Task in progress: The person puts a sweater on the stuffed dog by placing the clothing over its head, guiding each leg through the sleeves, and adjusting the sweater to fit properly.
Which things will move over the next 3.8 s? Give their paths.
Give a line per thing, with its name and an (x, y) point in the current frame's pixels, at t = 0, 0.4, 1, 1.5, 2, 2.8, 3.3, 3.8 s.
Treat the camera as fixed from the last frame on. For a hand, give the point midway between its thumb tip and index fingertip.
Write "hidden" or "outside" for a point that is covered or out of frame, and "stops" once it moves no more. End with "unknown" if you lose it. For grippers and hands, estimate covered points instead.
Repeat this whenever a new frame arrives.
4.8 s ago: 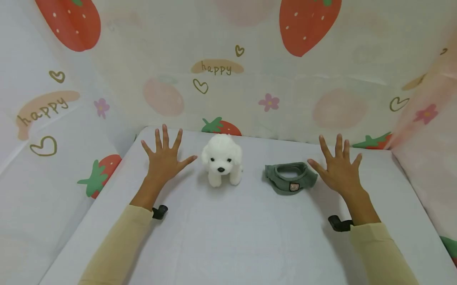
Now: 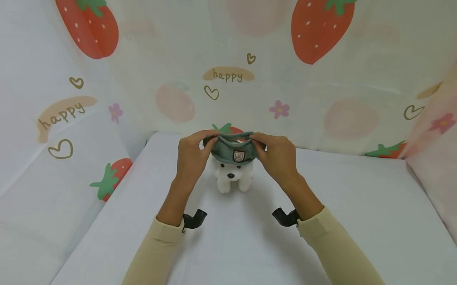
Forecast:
white stuffed dog: (233, 171) (233, 171) (233, 171) (230, 172) (231, 175) (235, 175) (236, 167) (236, 157)
small green sweater: (233, 149) (235, 152) (233, 152) (234, 153) (234, 159) (233, 161) (236, 165) (236, 169)
left hand: (218, 136) (218, 141) (203, 139) (212, 147) (209, 153) (212, 159) (214, 167) (216, 171)
right hand: (248, 139) (245, 159) (238, 166) (237, 167) (240, 175) (253, 163) (250, 174) (246, 181)

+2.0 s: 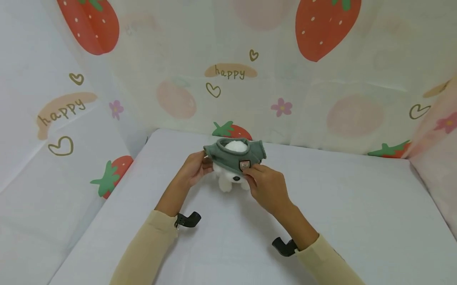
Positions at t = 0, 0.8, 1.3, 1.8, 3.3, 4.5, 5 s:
white stuffed dog: (232, 174) (237, 174) (237, 166) (237, 156) (235, 159) (234, 161) (232, 162)
small green sweater: (235, 158) (235, 160) (237, 164) (237, 168) (235, 172) (235, 174) (229, 174)
left hand: (210, 151) (213, 158) (215, 165) (217, 170) (224, 154) (212, 156) (230, 179)
right hand: (241, 174) (254, 162) (252, 173) (247, 180) (243, 153) (242, 147) (231, 151)

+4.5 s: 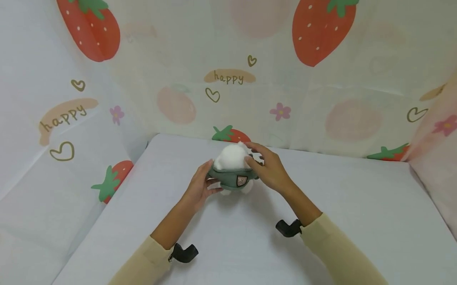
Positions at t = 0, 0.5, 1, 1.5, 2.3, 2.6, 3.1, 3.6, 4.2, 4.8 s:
white stuffed dog: (233, 165) (231, 165) (232, 168) (232, 171) (234, 169) (234, 169) (233, 169) (236, 168) (263, 183) (272, 188)
small green sweater: (234, 177) (228, 178) (231, 183) (232, 186) (235, 186) (235, 186) (234, 186) (235, 186) (263, 178) (271, 174)
left hand: (212, 160) (230, 182) (233, 197) (230, 195) (213, 167) (213, 165) (215, 164) (219, 164) (237, 174) (246, 179)
right hand: (241, 151) (230, 154) (232, 153) (233, 153) (250, 158) (251, 160) (248, 163) (250, 163) (274, 173) (283, 180)

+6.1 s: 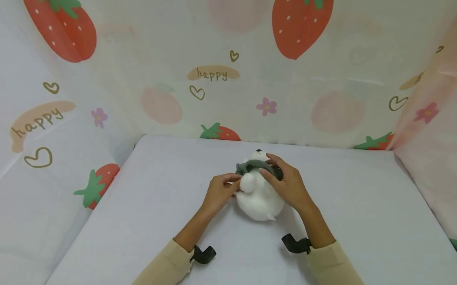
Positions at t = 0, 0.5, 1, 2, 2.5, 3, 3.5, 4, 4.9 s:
small green sweater: (256, 166) (256, 170) (253, 168) (251, 172) (249, 172) (253, 175) (247, 176) (242, 178) (249, 179)
left hand: (240, 177) (237, 173) (235, 165) (243, 178) (242, 179) (243, 178) (233, 170) (234, 172) (234, 179)
right hand: (258, 162) (255, 167) (257, 166) (249, 171) (247, 172) (251, 171) (252, 165) (238, 172) (255, 164)

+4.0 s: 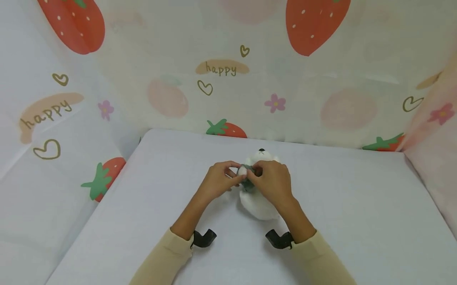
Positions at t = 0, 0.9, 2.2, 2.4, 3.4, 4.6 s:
small green sweater: (249, 176) (257, 177) (253, 172) (258, 171) (262, 172) (261, 177)
left hand: (241, 170) (240, 177) (254, 167) (253, 166) (252, 180) (255, 172)
right hand: (246, 170) (263, 162) (256, 174) (256, 171) (267, 166) (262, 174)

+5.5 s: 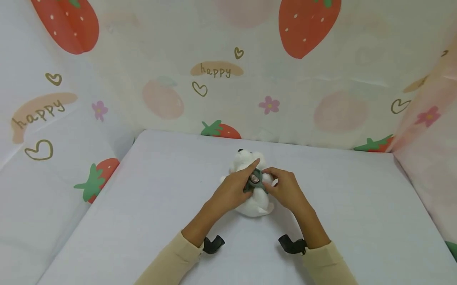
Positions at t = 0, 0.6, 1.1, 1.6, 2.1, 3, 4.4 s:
white stuffed dog: (253, 187) (254, 184) (255, 192) (260, 193) (259, 194) (261, 195) (263, 198)
small green sweater: (255, 179) (255, 179) (256, 186) (262, 186) (259, 184) (262, 187) (263, 188)
left hand: (251, 174) (236, 164) (239, 177) (244, 175) (242, 171) (240, 181) (242, 178)
right hand: (258, 175) (265, 175) (265, 170) (269, 180) (270, 174) (273, 184) (273, 182)

